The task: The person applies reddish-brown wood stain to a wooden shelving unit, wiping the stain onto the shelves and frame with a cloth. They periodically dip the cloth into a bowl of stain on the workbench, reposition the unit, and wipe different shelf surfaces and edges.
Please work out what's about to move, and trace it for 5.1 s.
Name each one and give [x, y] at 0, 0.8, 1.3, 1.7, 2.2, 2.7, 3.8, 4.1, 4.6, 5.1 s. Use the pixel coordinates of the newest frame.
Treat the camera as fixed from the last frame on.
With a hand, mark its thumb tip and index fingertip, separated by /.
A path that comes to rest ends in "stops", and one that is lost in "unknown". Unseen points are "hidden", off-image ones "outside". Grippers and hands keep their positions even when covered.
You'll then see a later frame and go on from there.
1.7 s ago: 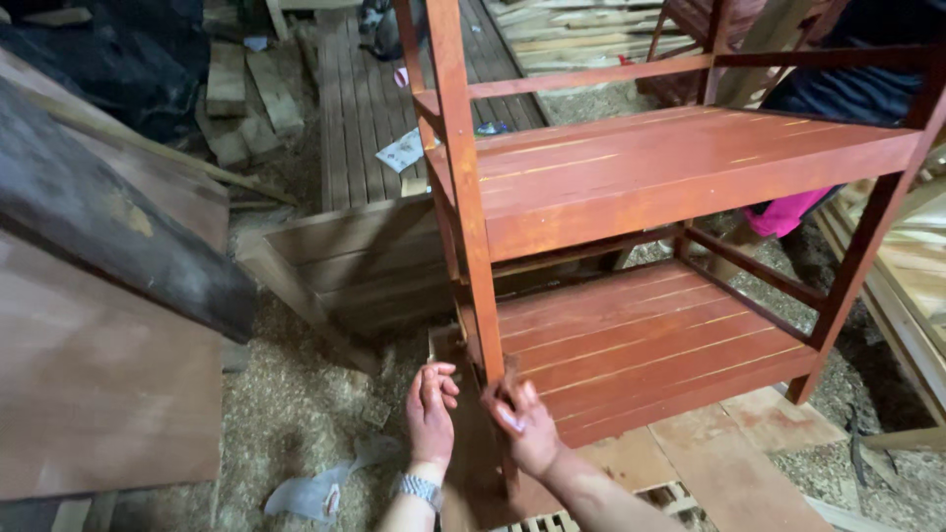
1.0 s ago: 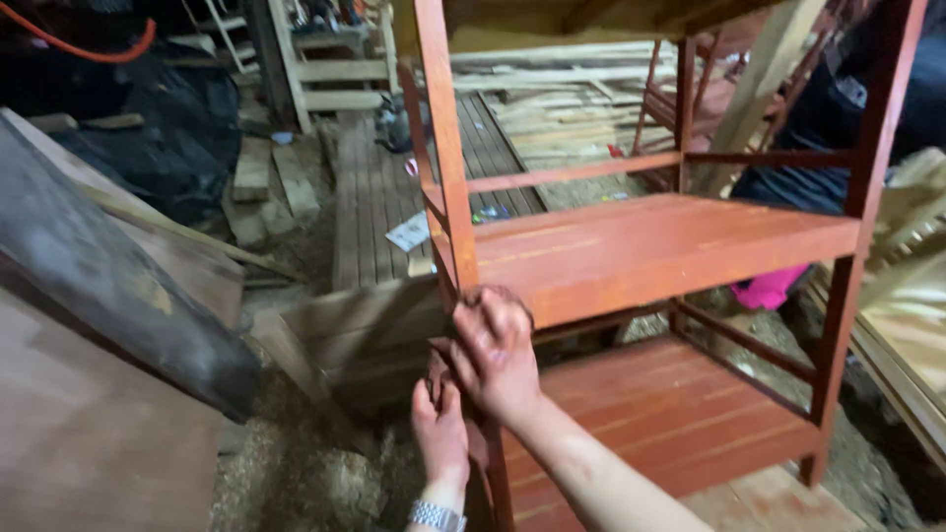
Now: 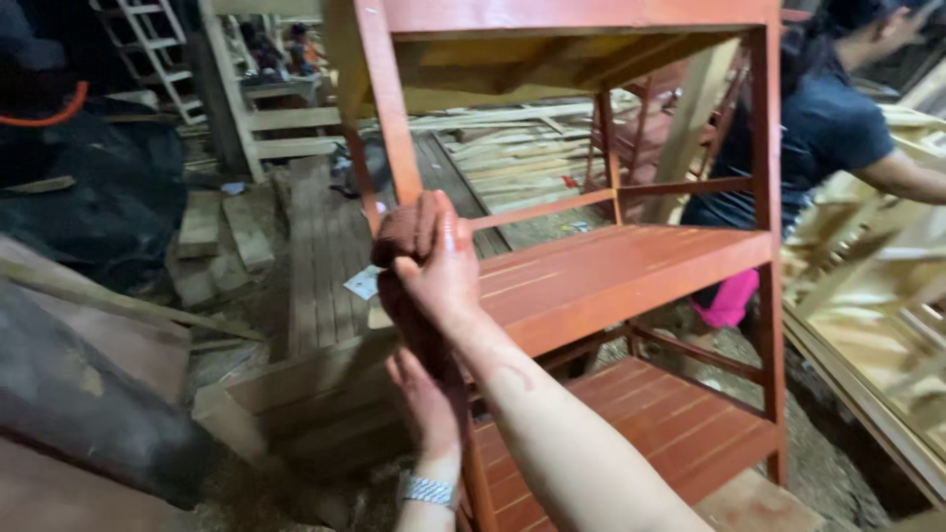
reddish-brown stained cloth: [406, 259] [440, 382] [479, 442] [456, 371] [481, 501] [458, 373] [501, 379] [635, 324] [624, 345] [712, 310]
left hand: [445, 357]/[406, 339] [466, 474]/[454, 461] [458, 470]/[431, 432] [438, 422]/[412, 378] [463, 531]/[452, 485] [408, 444]/[403, 416] [486, 462]/[490, 452] [523, 447]/[532, 439] [558, 432]/[567, 424] [662, 379]/[626, 340]
right hand: [402, 258]/[444, 196] [434, 418]/[433, 378] [504, 436]/[510, 401] [460, 409]/[471, 349] [496, 523]/[507, 471] [429, 420]/[466, 347] [504, 402]/[491, 362] [630, 340]/[641, 295] [626, 354]/[639, 313] [706, 320]/[721, 289]

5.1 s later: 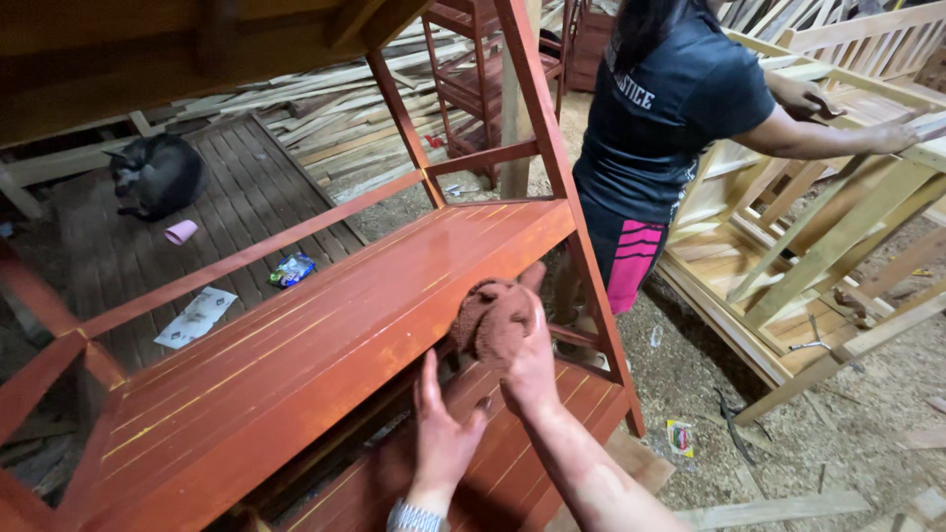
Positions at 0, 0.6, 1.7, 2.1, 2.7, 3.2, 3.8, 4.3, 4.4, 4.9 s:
reddish-brown stained cloth: [495, 319] [534, 359] [575, 211] [435, 340] [567, 211] [610, 372] [525, 387] [597, 315] [601, 342] [579, 341]
left hand: [478, 398]/[430, 360] [499, 362]/[505, 342] [439, 363]/[431, 340] [428, 390]/[410, 361] [390, 365]/[393, 355] [379, 359]/[385, 357] [525, 382]/[533, 377] [613, 344]/[585, 314] [614, 368]/[592, 340] [599, 350]/[573, 348]
right hand: [488, 337]/[505, 286] [511, 393]/[554, 310] [558, 221]/[586, 199] [438, 370]/[436, 333] [563, 231]/[571, 197] [614, 381]/[625, 355] [625, 358]/[617, 330] [593, 365]/[594, 338] [598, 370]/[600, 347] [613, 376]/[608, 345]

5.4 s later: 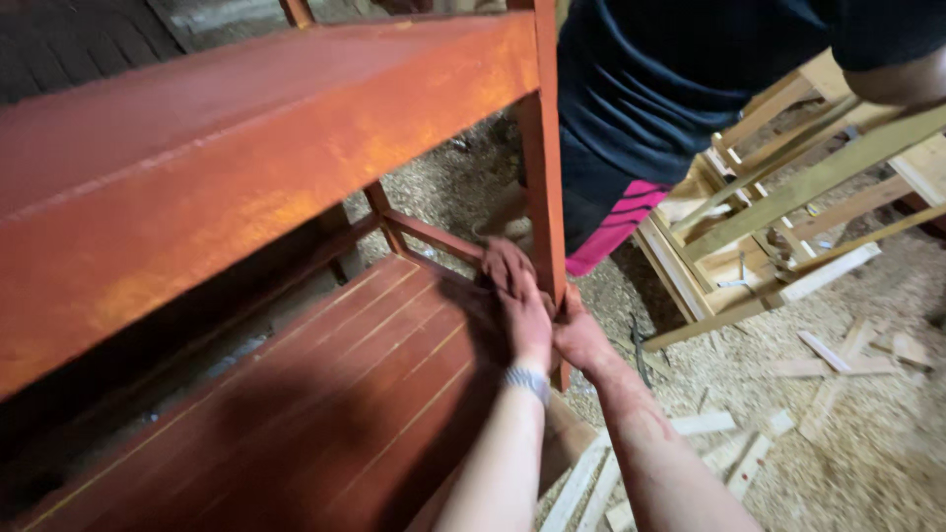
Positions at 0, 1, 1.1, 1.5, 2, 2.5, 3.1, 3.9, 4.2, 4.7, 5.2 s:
reddish-brown stained cloth: [506, 269] [472, 265] [451, 252] [502, 273] [452, 250] [505, 334] [378, 425] [238, 488] [420, 325] [225, 464] [427, 276]
left hand: [525, 268]/[495, 271] [492, 256]/[468, 231] [467, 237]/[455, 230] [522, 273]/[512, 251] [468, 245]/[460, 229] [490, 343]/[518, 332] [351, 483]/[327, 445] [252, 517]/[244, 492] [227, 518]/[228, 505] outside/[224, 527] outside/[218, 513]
right hand: [541, 326]/[551, 283] [557, 323]/[565, 292] [559, 322]/[569, 293] [561, 328]/[566, 289] [558, 330]/[564, 286] [566, 326]/[579, 290] [356, 518]/[343, 447] outside/[223, 516] [423, 359]/[418, 328] [224, 481]/[228, 447] [420, 294]/[426, 262]

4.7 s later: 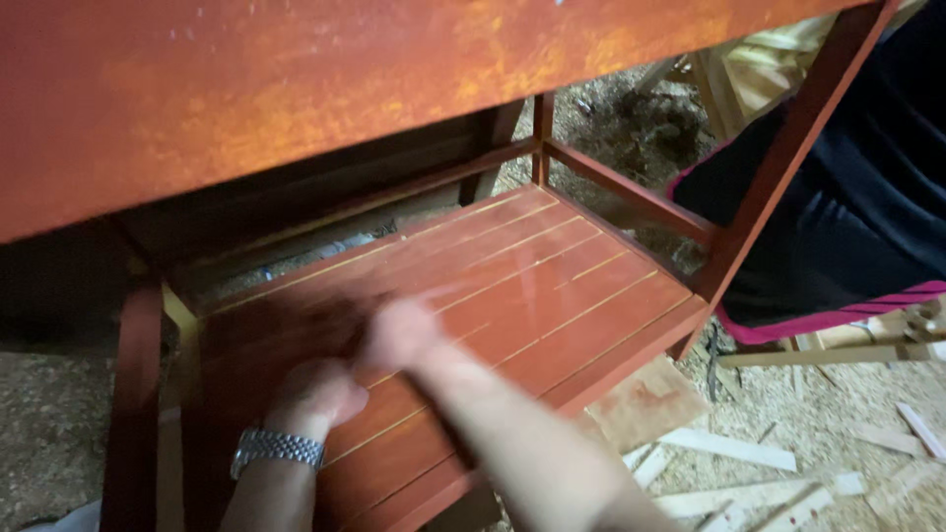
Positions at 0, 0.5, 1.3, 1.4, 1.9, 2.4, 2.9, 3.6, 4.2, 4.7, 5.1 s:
reddish-brown stained cloth: [370, 325] [560, 223] [393, 274] [480, 237] [443, 243] [434, 242] [314, 303] [447, 266] [300, 372] [500, 318] [290, 439]
left hand: [348, 389]/[347, 379] [333, 392]/[342, 366] [337, 387]/[337, 371] [339, 387]/[339, 368] [357, 381]/[353, 367] [358, 426]/[324, 380] [321, 471]/[280, 406] [345, 505]/[335, 446] outside outside outside
right hand: [369, 338]/[371, 313] [550, 237]/[561, 210] [408, 291]/[408, 282] [484, 255]/[486, 242] [445, 274]/[444, 252] [443, 266]/[444, 261] [319, 340]/[327, 332] [461, 311]/[464, 292] [329, 422]/[315, 391] [487, 389]/[488, 357] outside/[310, 481]

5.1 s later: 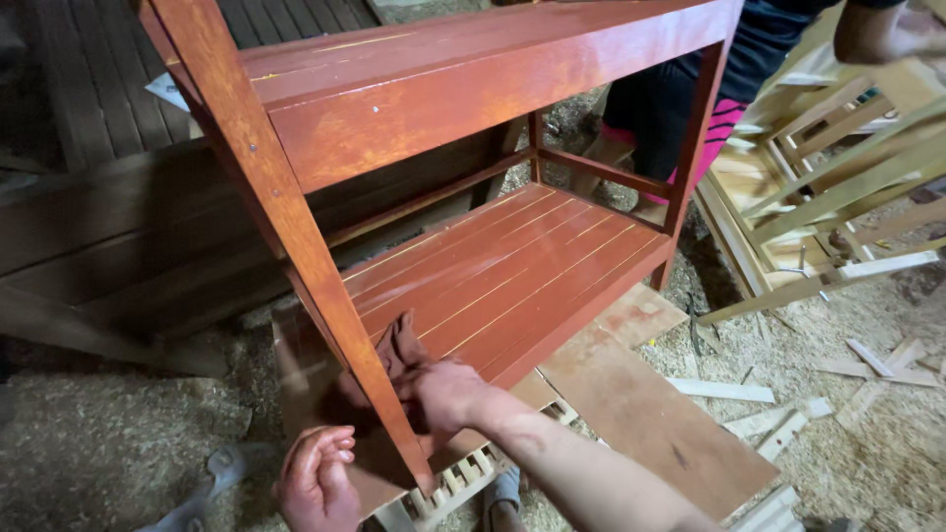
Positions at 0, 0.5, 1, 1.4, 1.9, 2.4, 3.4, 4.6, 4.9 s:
reddish-brown stained cloth: [393, 369] [561, 299] [481, 366] [438, 369] [532, 306] [540, 294] [551, 263] [530, 254] [411, 309]
left hand: [325, 444]/[342, 433] [355, 453]/[371, 440] [449, 349]/[487, 335] [392, 369]/[416, 368] [410, 353]/[416, 343] [396, 363]/[409, 345] [416, 342]/[406, 337] [412, 345]/[420, 339] [423, 350]/[430, 344]
right hand: [437, 441]/[409, 400] [574, 308]/[570, 295] [484, 380]/[486, 325] [434, 398]/[431, 355] [536, 320]/[527, 308] [539, 305]/[522, 308] [543, 266]/[548, 251] [530, 256]/[526, 242] [415, 333]/[400, 328]

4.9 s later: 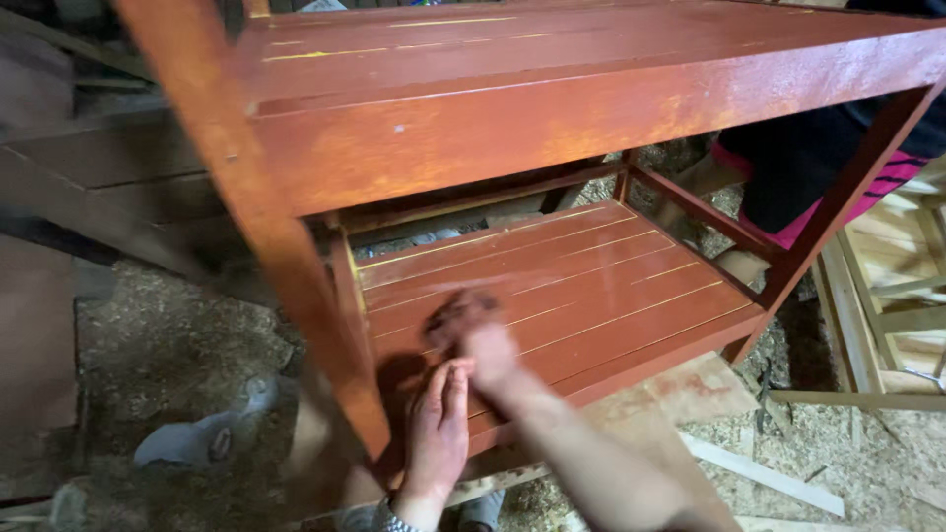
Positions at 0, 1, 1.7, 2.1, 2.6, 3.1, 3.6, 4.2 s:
reddish-brown stained cloth: [458, 319] [410, 363] [409, 359] [408, 331] [422, 381] [431, 380] [420, 364] [426, 426]
left hand: [458, 374]/[467, 366] [436, 379]/[428, 353] [416, 356]/[417, 352] [423, 335]/[419, 332] [439, 391]/[430, 360] [446, 396]/[437, 360] [426, 378]/[428, 341] [433, 444]/[431, 404]
right hand: [457, 345]/[442, 337] [458, 384]/[461, 349] [465, 382]/[465, 365] [504, 384]/[480, 370] [498, 406]/[469, 397] [495, 403]/[476, 388] [452, 513]/[497, 492] [473, 502]/[498, 486]

